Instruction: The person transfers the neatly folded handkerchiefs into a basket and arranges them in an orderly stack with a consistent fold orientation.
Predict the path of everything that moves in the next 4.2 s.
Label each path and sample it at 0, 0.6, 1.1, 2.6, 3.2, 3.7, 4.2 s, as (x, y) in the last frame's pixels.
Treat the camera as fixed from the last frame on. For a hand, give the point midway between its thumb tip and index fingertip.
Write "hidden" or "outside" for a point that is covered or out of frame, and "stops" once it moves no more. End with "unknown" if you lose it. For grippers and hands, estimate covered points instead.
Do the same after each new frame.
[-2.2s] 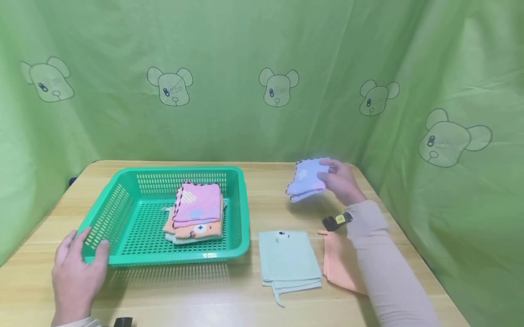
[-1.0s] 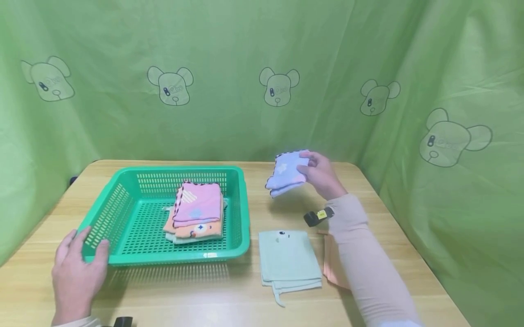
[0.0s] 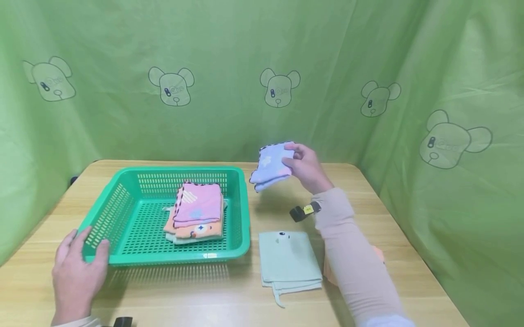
blue floral handkerchief: (272, 166) (259, 165) (241, 168) (205, 180) (189, 189) (193, 195) (196, 196)
right hand: (296, 154) (282, 152) (265, 155) (227, 167) (213, 178) (218, 184) (225, 183)

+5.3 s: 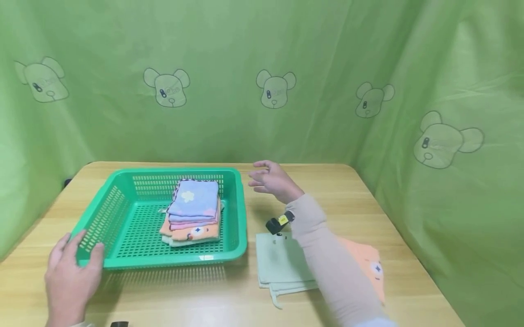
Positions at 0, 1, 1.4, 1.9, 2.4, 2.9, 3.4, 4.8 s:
light green handkerchief: (282, 262) (282, 262) (282, 262) (282, 262) (281, 262) (276, 240) (278, 219) (281, 202)
right hand: (264, 170) (294, 192) (296, 200) (294, 224) (293, 236) (303, 216) (308, 201) (313, 190)

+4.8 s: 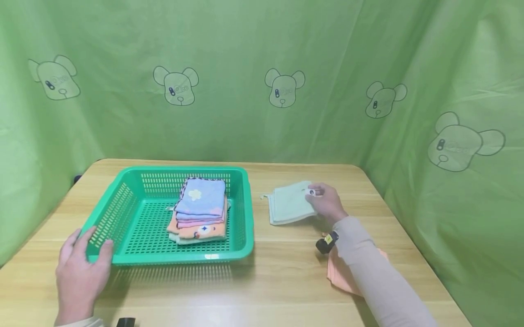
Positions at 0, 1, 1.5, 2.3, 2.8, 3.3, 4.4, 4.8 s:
light green handkerchief: (292, 203) (291, 194) (288, 189) (282, 175) (277, 162) (265, 156) (221, 158) (204, 168)
right hand: (320, 191) (317, 179) (314, 174) (309, 160) (305, 148) (294, 141) (250, 143) (234, 151)

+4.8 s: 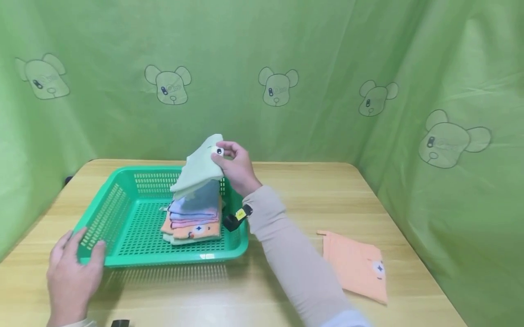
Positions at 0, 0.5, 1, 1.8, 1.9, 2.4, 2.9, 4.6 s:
light green handkerchief: (198, 168) (175, 173) (184, 187) (193, 196) stops
right hand: (227, 150) (205, 156) (212, 173) (227, 183) (228, 181) (243, 173) (277, 176) unknown

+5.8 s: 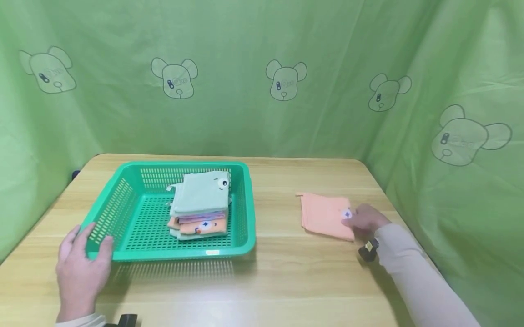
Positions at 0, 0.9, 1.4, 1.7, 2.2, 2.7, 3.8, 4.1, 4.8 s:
orange bear handkerchief: (327, 216) (322, 206) (321, 203) (320, 199) (318, 193) (315, 187) (300, 171) (293, 168) (283, 163)
right hand: (359, 222) (349, 198) (346, 191) (345, 187) (343, 181) (341, 174) (326, 158) (321, 155) (309, 149)

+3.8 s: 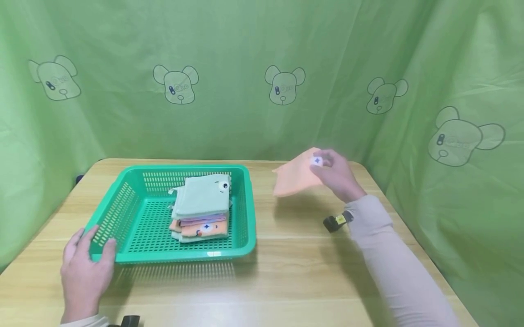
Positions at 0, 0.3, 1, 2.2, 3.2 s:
orange bear handkerchief: (298, 173) (292, 170) (281, 164) (242, 164) (197, 175)
right hand: (325, 160) (319, 157) (307, 152) (269, 152) (224, 161)

